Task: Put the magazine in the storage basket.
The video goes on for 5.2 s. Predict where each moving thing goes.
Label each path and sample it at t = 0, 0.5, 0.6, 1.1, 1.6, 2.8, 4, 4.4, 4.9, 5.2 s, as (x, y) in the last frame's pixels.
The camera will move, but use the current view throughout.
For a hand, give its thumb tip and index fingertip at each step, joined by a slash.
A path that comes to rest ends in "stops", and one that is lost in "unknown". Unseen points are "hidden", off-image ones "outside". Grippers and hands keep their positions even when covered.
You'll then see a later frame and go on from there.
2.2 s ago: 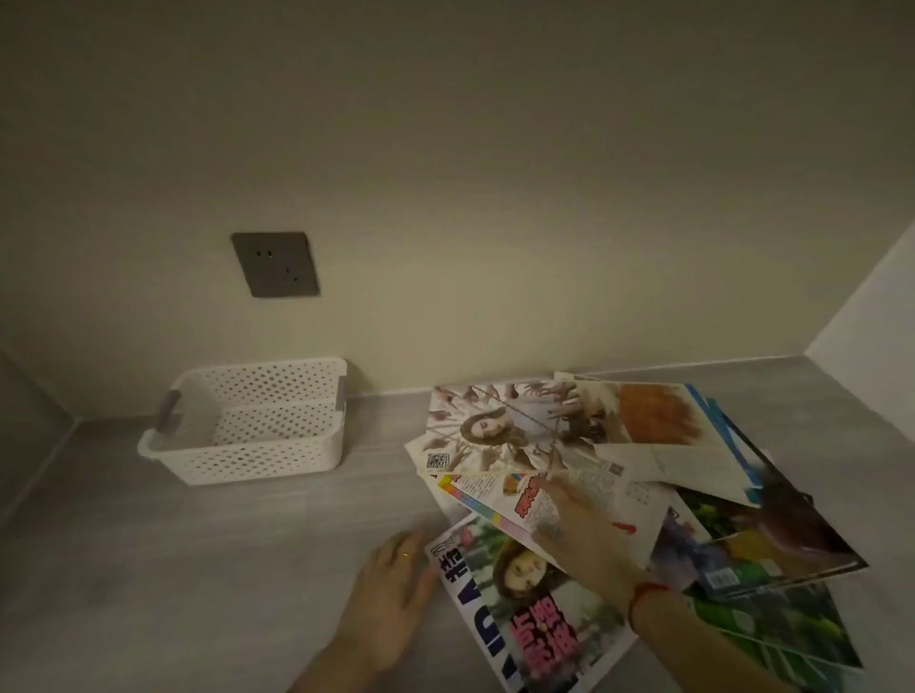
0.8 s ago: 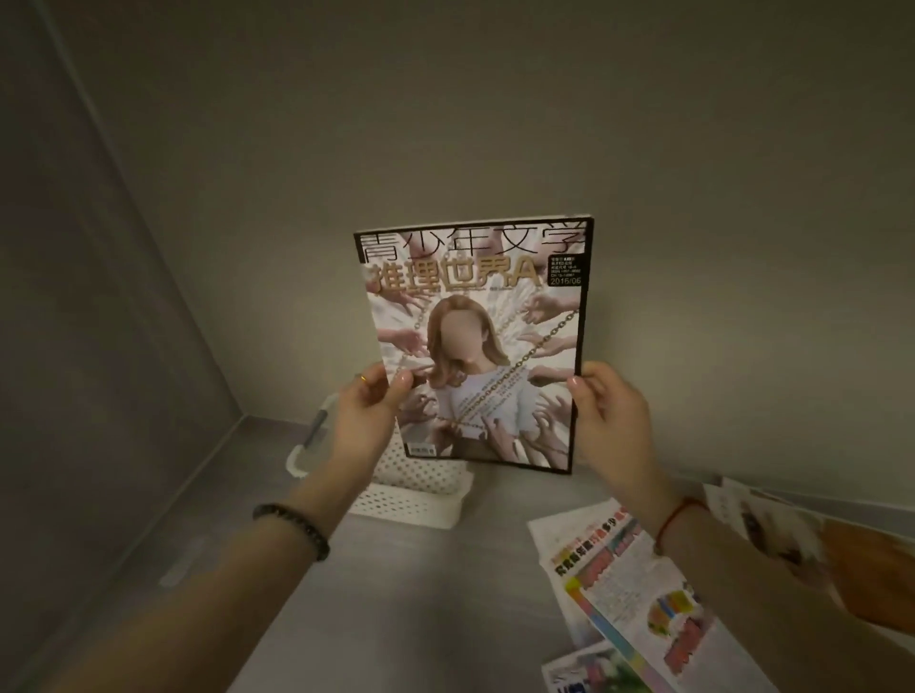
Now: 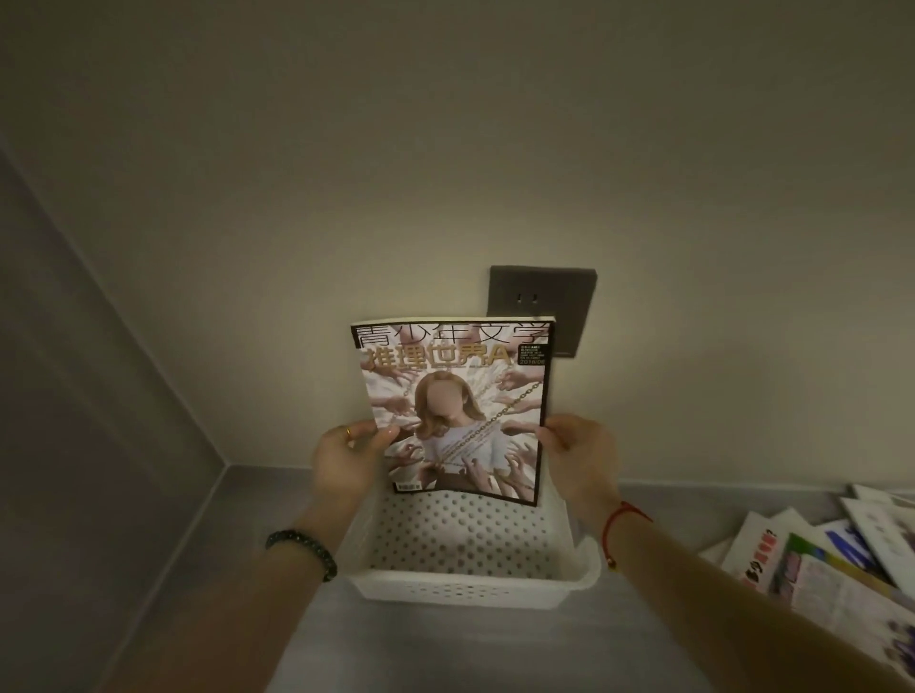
magazine with girl and reaching hands cover: (457, 410) (547, 419) (545, 418) (546, 422) (546, 422) (546, 422) hidden hidden hidden hidden
Special Focus magazine with sunset cover: (851, 614) (851, 614) (851, 614) (851, 614) outside (773, 422) (552, 425) stops
red calligraphy magazine with forest cover and orange tree back: (886, 536) (886, 536) (886, 536) (886, 536) (886, 536) (886, 536) (886, 536) (886, 536) (913, 572) (909, 572)
left hand: (392, 424)/(377, 427) (474, 424)/(454, 429) (474, 426)/(457, 432) (487, 442)/(462, 438) (779, 660)/(768, 662) (636, 452)/(647, 455) (490, 448)/(473, 454) (746, 598)/(724, 583) outside outside
right hand: (539, 430)/(522, 441) (621, 437)/(597, 435) (619, 437)/(595, 434) (737, 457)/(729, 437) outside/(860, 671) outside/(900, 463) (687, 453)/(672, 437) outside outside outside

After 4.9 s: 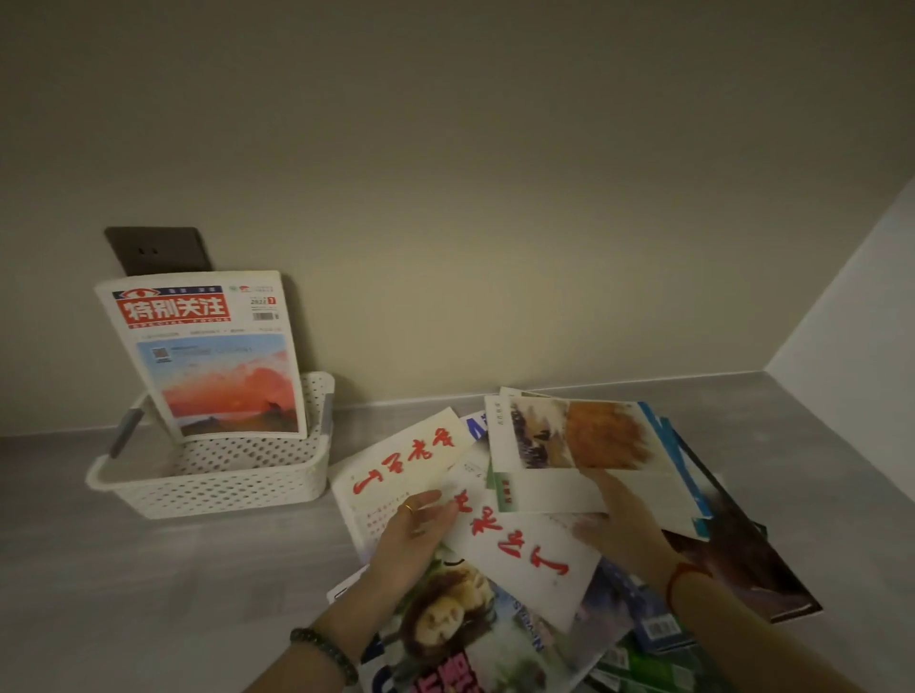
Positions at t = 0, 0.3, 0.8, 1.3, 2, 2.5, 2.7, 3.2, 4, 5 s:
red calligraphy magazine with forest cover and orange tree back: (593, 454) (594, 453) (562, 405) (431, 374) (226, 321) (225, 349) stops
red calligraphy magazine with pink lake cover: hidden hidden (550, 446) (550, 446) (550, 446) (550, 446) (550, 446) (550, 446) (597, 451) (297, 278)
left hand: (454, 496)/(445, 491) (477, 498)/(469, 499) (471, 448)/(449, 433) (319, 368)/(322, 353) (116, 331)/(123, 329) (141, 361)/(110, 358) (170, 356)/(140, 353) (399, 424)/(385, 417) (510, 457)/(515, 472) (183, 303)/(202, 296)
right hand: (571, 521)/(579, 471) (572, 504)/(567, 467) (612, 399)/(601, 410) (471, 281)/(436, 273) (307, 288)/(293, 305) (301, 351)/(298, 341) (334, 378)/(339, 346) (546, 491)/(560, 445) (586, 503)/(583, 466) (379, 274)/(357, 266)

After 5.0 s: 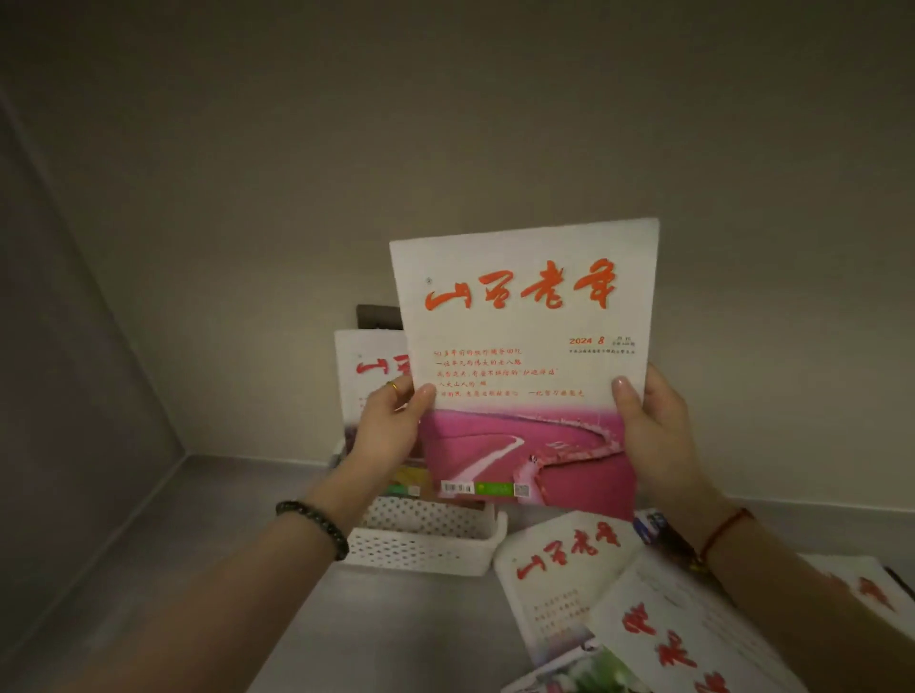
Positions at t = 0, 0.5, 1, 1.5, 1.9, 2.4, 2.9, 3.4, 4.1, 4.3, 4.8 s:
red calligraphy magazine with pink lake cover: (526, 369) (424, 395) (418, 417) (401, 410) (401, 410) (401, 410) (401, 410) (401, 410) hidden hidden hidden
red calligraphy magazine with forest cover: (679, 629) (679, 629) (679, 629) (679, 629) (717, 638) (715, 618) (714, 552) (563, 374) (423, 422) (423, 420) (407, 416)
left hand: (429, 381)/(442, 376) (349, 401)/(345, 397) (353, 420)/(335, 424) (453, 486)/(445, 485) (602, 604)/(578, 576) (659, 644)/(638, 610) (722, 488)/(729, 422) (460, 386)/(471, 381) (351, 432)/(343, 433) (352, 428)/(335, 426) (416, 477)/(401, 484)
right hand: (614, 376)/(597, 368) (488, 401)/(487, 421) (486, 429)/(481, 427) (672, 508)/(666, 478) (814, 659)/(832, 652) (814, 671)/(827, 619) (795, 473)/(763, 462) (613, 415)/(646, 379) (471, 433)/(473, 434) (477, 433)/(489, 430) (564, 484)/(566, 465)

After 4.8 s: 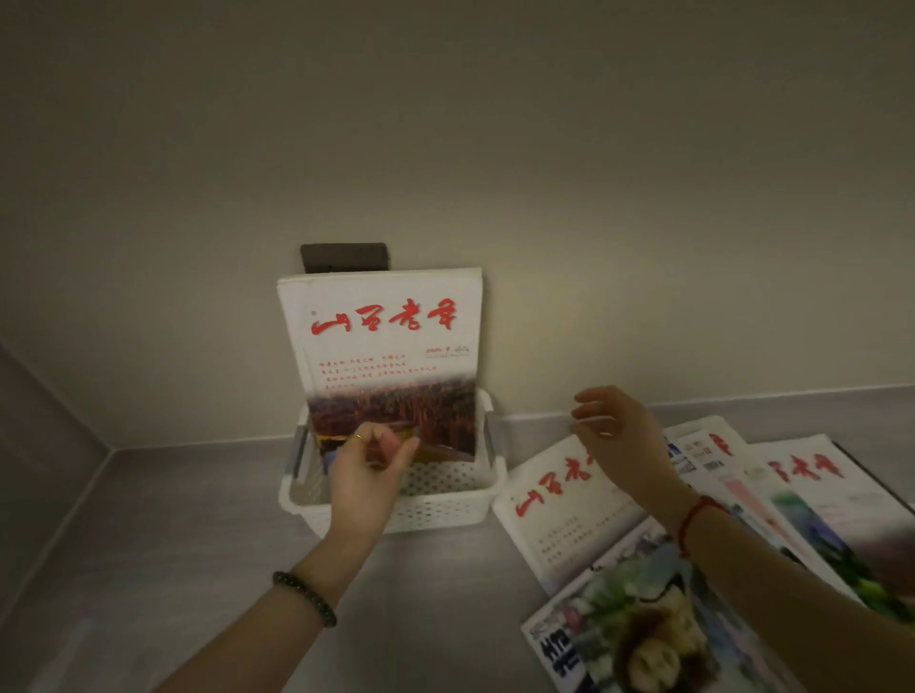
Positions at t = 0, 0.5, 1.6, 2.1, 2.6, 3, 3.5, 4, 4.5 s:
English magazine with woman and pink title: (672, 629) (715, 666) (744, 617) (723, 625) (677, 605) (624, 390) (699, 579) (757, 578) (526, 329)
NBA magazine with large number 3: (555, 646) outside outside (634, 564) (625, 527) (607, 341) (610, 538) (680, 560) (680, 560)
left hand: (411, 439)/(399, 451) (609, 579)/(570, 549) (636, 545)/(594, 483) (623, 611)/(609, 598) (600, 580)/(590, 533) (504, 414)/(499, 385) (594, 543)/(593, 533) (683, 563)/(660, 539) (441, 346)/(439, 347)
right hand: (572, 421)/(573, 401) (754, 577)/(737, 524) (727, 510)/(710, 509) (758, 574)/(772, 601) (739, 599)/(774, 617) (679, 424)/(690, 414) (756, 558)/(762, 566) (816, 543)/(824, 568) (613, 350)/(604, 359)

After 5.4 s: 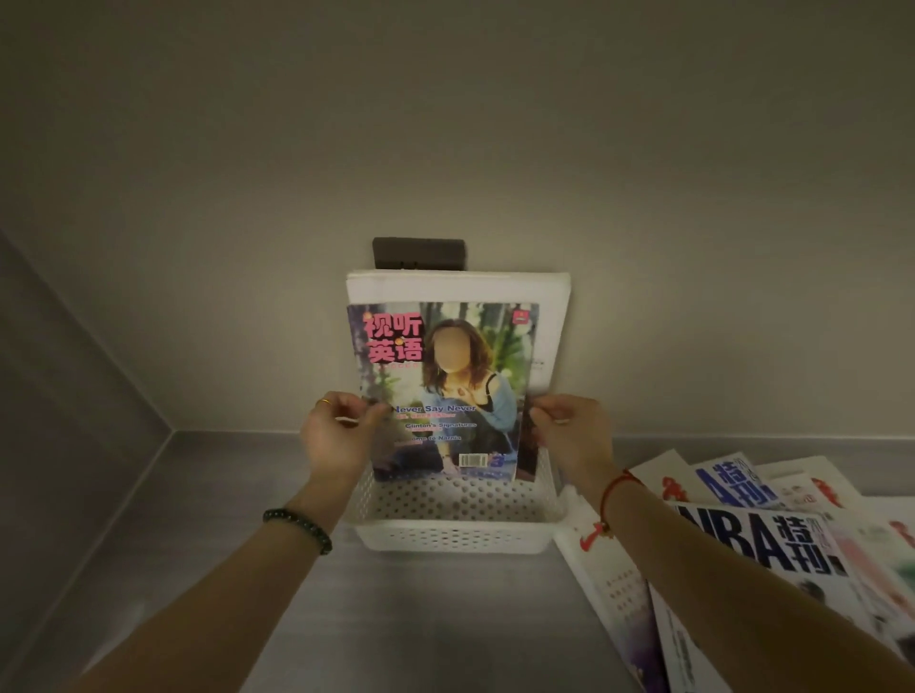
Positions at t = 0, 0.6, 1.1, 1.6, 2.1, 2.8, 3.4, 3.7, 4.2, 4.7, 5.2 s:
NBA magazine with large number 3: (765, 586) outside outside (849, 542) (476, 317) (454, 384) (453, 393) (453, 393) (453, 393) (453, 393) hidden
red calligraphy magazine with purple night cover: (612, 572) (612, 572) (612, 572) (612, 572) (612, 572) (612, 572) (710, 633) (693, 620) (730, 606) (628, 372) (459, 363)
left hand: (383, 402)/(364, 411) (695, 607)/(712, 630) (720, 658)/(714, 623) (707, 523)/(703, 478) (369, 342)/(365, 322) (380, 401)/(349, 398) (611, 570)/(626, 578) (650, 616)/(637, 609) (691, 627)/(701, 595) (530, 413)/(550, 425) (366, 384)/(362, 381)
right hand: (532, 410)/(524, 409) (911, 652)/(902, 659) outside (906, 542)/(912, 535) (582, 336)/(581, 331) (540, 399)/(542, 387) (853, 579)/(827, 552) (837, 666)/(821, 657) (854, 676)/(846, 610) (746, 423)/(741, 410) (545, 379)/(540, 381)

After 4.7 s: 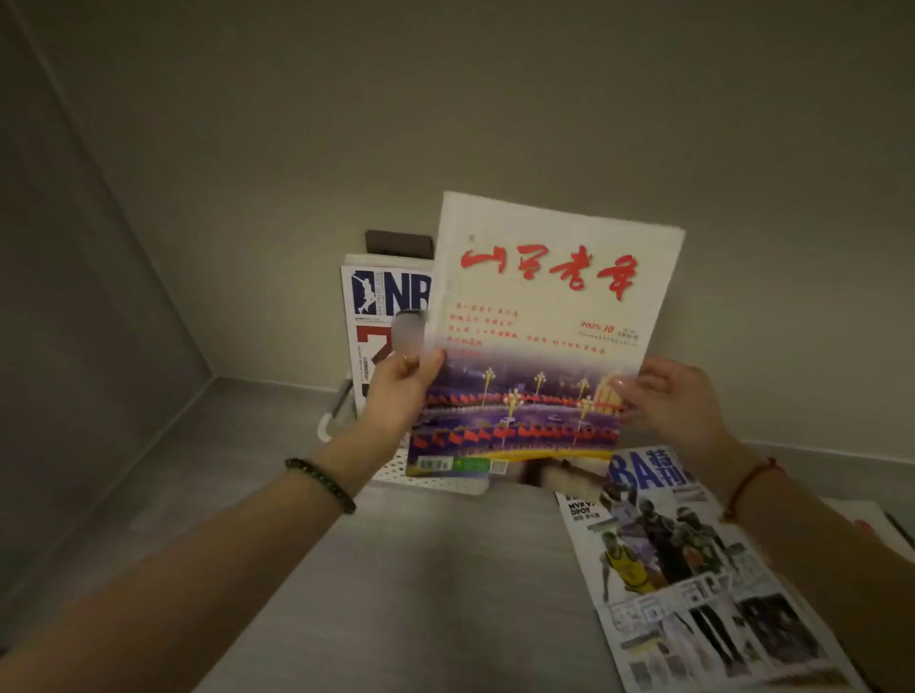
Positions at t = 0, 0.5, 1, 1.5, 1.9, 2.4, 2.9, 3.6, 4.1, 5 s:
red calligraphy magazine with purple night cover: (540, 343) (429, 336) (425, 359) (404, 350) (404, 350) (404, 350) (404, 350) hidden hidden hidden
NBA magazine with four players: (693, 579) (693, 579) (693, 579) (693, 579) (627, 560) (644, 552) (576, 370) (451, 355) (457, 377) (451, 372)
left hand: (440, 349)/(455, 361) (350, 338)/(349, 337) (362, 361)/(343, 366) (540, 485)/(536, 484) (610, 563)/(606, 567) (627, 550)/(626, 532) (484, 401)/(500, 379) (353, 355)/(349, 353) (369, 366)/(357, 338) (375, 337)/(369, 330)
right hand: (609, 380)/(609, 372) (485, 348)/(483, 350) (486, 384)/(490, 369) (728, 556)/(734, 526) (764, 636)/(764, 590) (765, 628)/(773, 590) (667, 423)/(662, 423) (489, 366)/(480, 362) (479, 366)/(494, 347) (464, 357)/(478, 339)

